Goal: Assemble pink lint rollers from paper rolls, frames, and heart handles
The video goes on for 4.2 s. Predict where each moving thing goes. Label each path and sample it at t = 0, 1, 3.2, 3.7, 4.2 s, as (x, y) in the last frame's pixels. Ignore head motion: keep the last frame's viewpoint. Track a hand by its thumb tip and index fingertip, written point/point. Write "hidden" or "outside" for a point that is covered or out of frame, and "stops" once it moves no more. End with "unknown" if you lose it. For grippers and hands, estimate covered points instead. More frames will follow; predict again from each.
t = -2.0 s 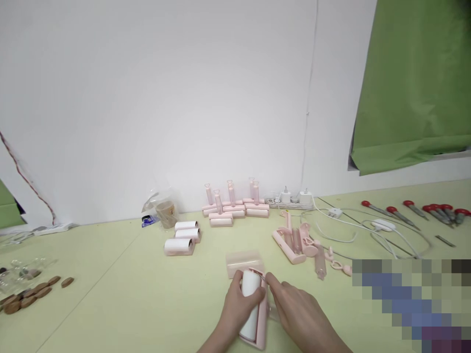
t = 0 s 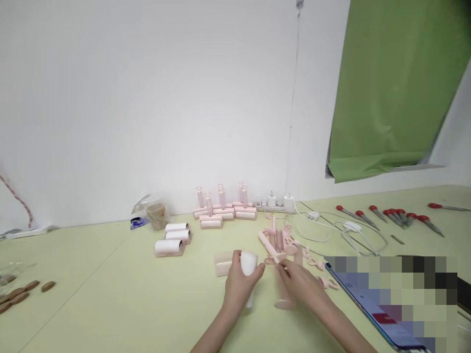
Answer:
white paper roll: (249, 275) (225, 259) (162, 257) (158, 258) (158, 258)
pink roller frame: (281, 284) hidden (282, 282) (266, 269) (253, 257)
clear roller cover: (224, 263) (224, 263) (162, 265) (158, 267) (158, 267)
clear handle with pink heart loop: (315, 282) (307, 280) (300, 279) (299, 271) (299, 262)
left hand: (259, 262)/(248, 259) (223, 264)/(227, 252) (163, 262)/(158, 242) unknown
right hand: (277, 264)/(274, 270) (234, 255)/(229, 249) (302, 281)/(298, 280) unknown

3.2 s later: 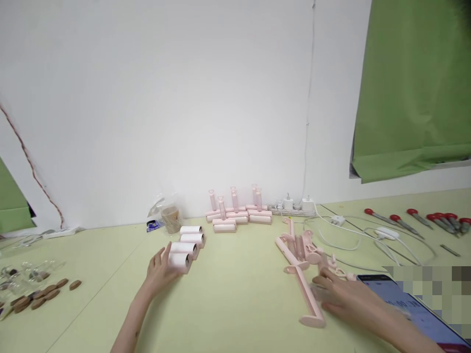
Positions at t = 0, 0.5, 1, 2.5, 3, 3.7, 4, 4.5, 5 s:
pink roller frame: (306, 295) (287, 279) (271, 265) (276, 253) (276, 253) (276, 253) hidden hidden hidden
clear handle with pink heart loop: (327, 293) (327, 284) (326, 274) hidden (237, 287) hidden hidden hidden hidden
white paper roll: (224, 227) (224, 227) (224, 227) (224, 227) (224, 227) (224, 227) (221, 228) (248, 276) (244, 286)
pink roller frame: (224, 222) (224, 222) (224, 222) (224, 222) (224, 222) (224, 222) (221, 221) (246, 266) (256, 294)
clear roller cover: (224, 230) (224, 230) (224, 230) (224, 230) (224, 230) (224, 230) (221, 231) (247, 281) (237, 264)
clear handle with pink heart loop: (222, 208) (222, 208) (222, 208) (222, 208) (222, 208) (222, 208) (221, 209) (248, 245) (300, 315)

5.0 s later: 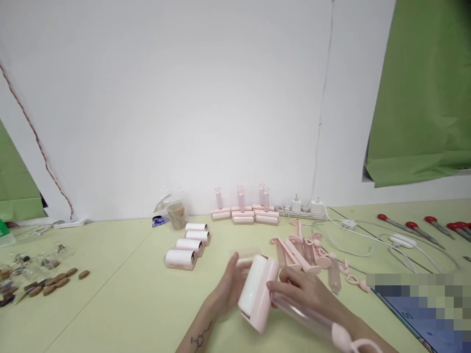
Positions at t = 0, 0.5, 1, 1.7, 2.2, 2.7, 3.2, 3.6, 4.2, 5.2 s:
thin metal pry tool: hidden (280, 269) hidden hidden hidden (249, 254) (251, 258) (259, 230) hidden (301, 204)
white paper roll: (252, 285) (255, 298) (259, 303) (256, 297) (249, 291) (238, 268) (240, 270) (230, 251) (241, 227) (249, 242)
pink roller frame: (265, 294) (268, 303) (272, 309) (272, 309) (278, 307) (283, 298) stops
clear handle with pink heart loop: (313, 320) (295, 308) (298, 300) (303, 290) (319, 300) (301, 292) stops
left hand: (238, 254)/(254, 265) (263, 294)/(261, 277) (267, 293)/(264, 276) (267, 276)/(252, 268) (258, 273)/(244, 266) (246, 271)/(241, 260) (243, 278)/(244, 267) (237, 254)/(230, 242) (250, 226)/(243, 220) (255, 250)/(255, 235)
right hand: (276, 289)/(275, 287) (286, 273)/(279, 269) (292, 277)/(277, 281) (276, 280)/(259, 265) (281, 280)/(266, 270) (246, 259)/(243, 257) (253, 270)/(245, 265) (256, 228)/(253, 231) (247, 233)/(247, 217) (301, 197)/(294, 205)

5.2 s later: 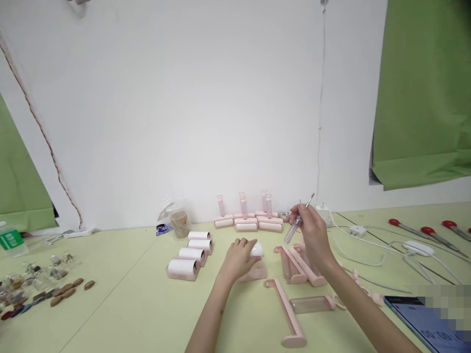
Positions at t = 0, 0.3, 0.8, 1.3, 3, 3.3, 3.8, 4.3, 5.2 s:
thin metal pry tool: (302, 212) (296, 214) (294, 294) (304, 299) hidden hidden hidden (384, 312) hidden
white paper roll: (252, 251) (252, 264) (177, 287) (178, 278) stops
pink roller frame: (288, 311) (288, 311) (290, 315) (277, 288) (346, 242) (311, 253) (311, 252) (311, 252) hidden
clear roller cover: (254, 272) (255, 273) (178, 299) (178, 287) stops
clear handle with pink heart loop: (313, 305) (313, 305) (309, 307) hidden (232, 310) (266, 295) (255, 306) (240, 319) hidden
left hand: (258, 259)/(258, 243) (261, 271)/(256, 253) (178, 298)/(184, 276) (272, 325)/(265, 282) (237, 284)/(240, 297) (252, 262)/(252, 274) (238, 313)/(231, 352) (243, 279)/(244, 273) (310, 286)/(281, 251)
right hand: (300, 204)/(294, 212) (293, 209)/(287, 218) (305, 305)/(291, 301) (291, 307)/(281, 293) (335, 254)/(341, 245) (298, 249)/(303, 254) unknown

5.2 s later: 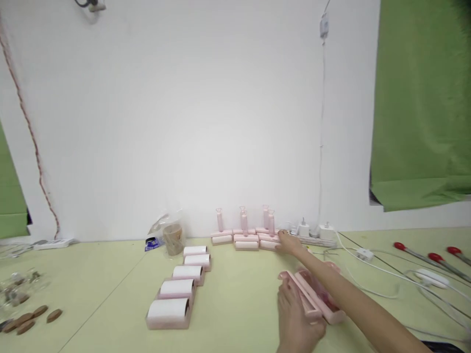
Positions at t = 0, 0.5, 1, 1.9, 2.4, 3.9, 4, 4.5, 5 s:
thin metal pry tool: hidden hidden (295, 300) (310, 341) (286, 325) (290, 316) (289, 306) (273, 229) (261, 270)
white paper roll: (270, 245) (274, 249) (271, 312) outside outside (251, 307) (248, 299) (256, 261) (242, 241)
pink roller frame: (270, 237) (273, 241) (275, 299) outside outside outside stops
clear roller cover: (270, 248) (274, 254) (273, 264) (272, 307) stops
clear handle with pink heart loop: (272, 224) (269, 223) (278, 278) outside outside outside stops
left hand: (326, 323)/(288, 276) (281, 293)/(258, 273) unknown
right hand: (276, 242)/(277, 236) (280, 253)/(284, 246) (282, 304)/(283, 293) (312, 346)/(297, 332) (308, 341)/(286, 325) (293, 321)/(275, 307) (288, 307)/(274, 299) (270, 236)/(267, 235) (260, 267)/(255, 265)

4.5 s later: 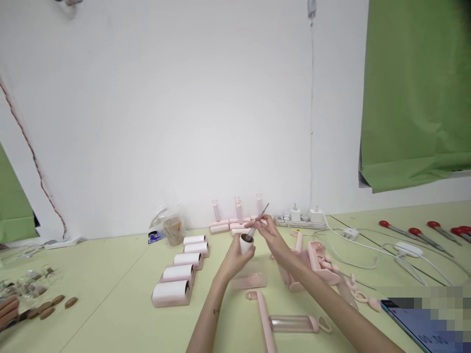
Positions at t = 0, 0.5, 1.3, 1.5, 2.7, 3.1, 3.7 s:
thin metal pry tool: (260, 216) (250, 253) (303, 297) (301, 343) hidden hidden hidden
white paper roll: (245, 244) (231, 228) (250, 268) (234, 254) (223, 245) stops
pink roller frame: (265, 322) (265, 322) (265, 322) (265, 327) hidden (190, 327) (283, 278)
clear roller cover: (249, 280) (249, 280) (253, 277) (234, 262) (224, 252) stops
clear handle with pink heart loop: (294, 324) (294, 324) (294, 324) (291, 324) hidden hidden (322, 335)
left hand: (253, 245)/(249, 238) (238, 227)/(228, 219) (256, 276)/(252, 258) (240, 260)/(241, 250) unknown
right hand: (257, 222)/(255, 222) (249, 250)/(246, 248) (294, 299)/(294, 303) (305, 342)/(293, 325) unknown

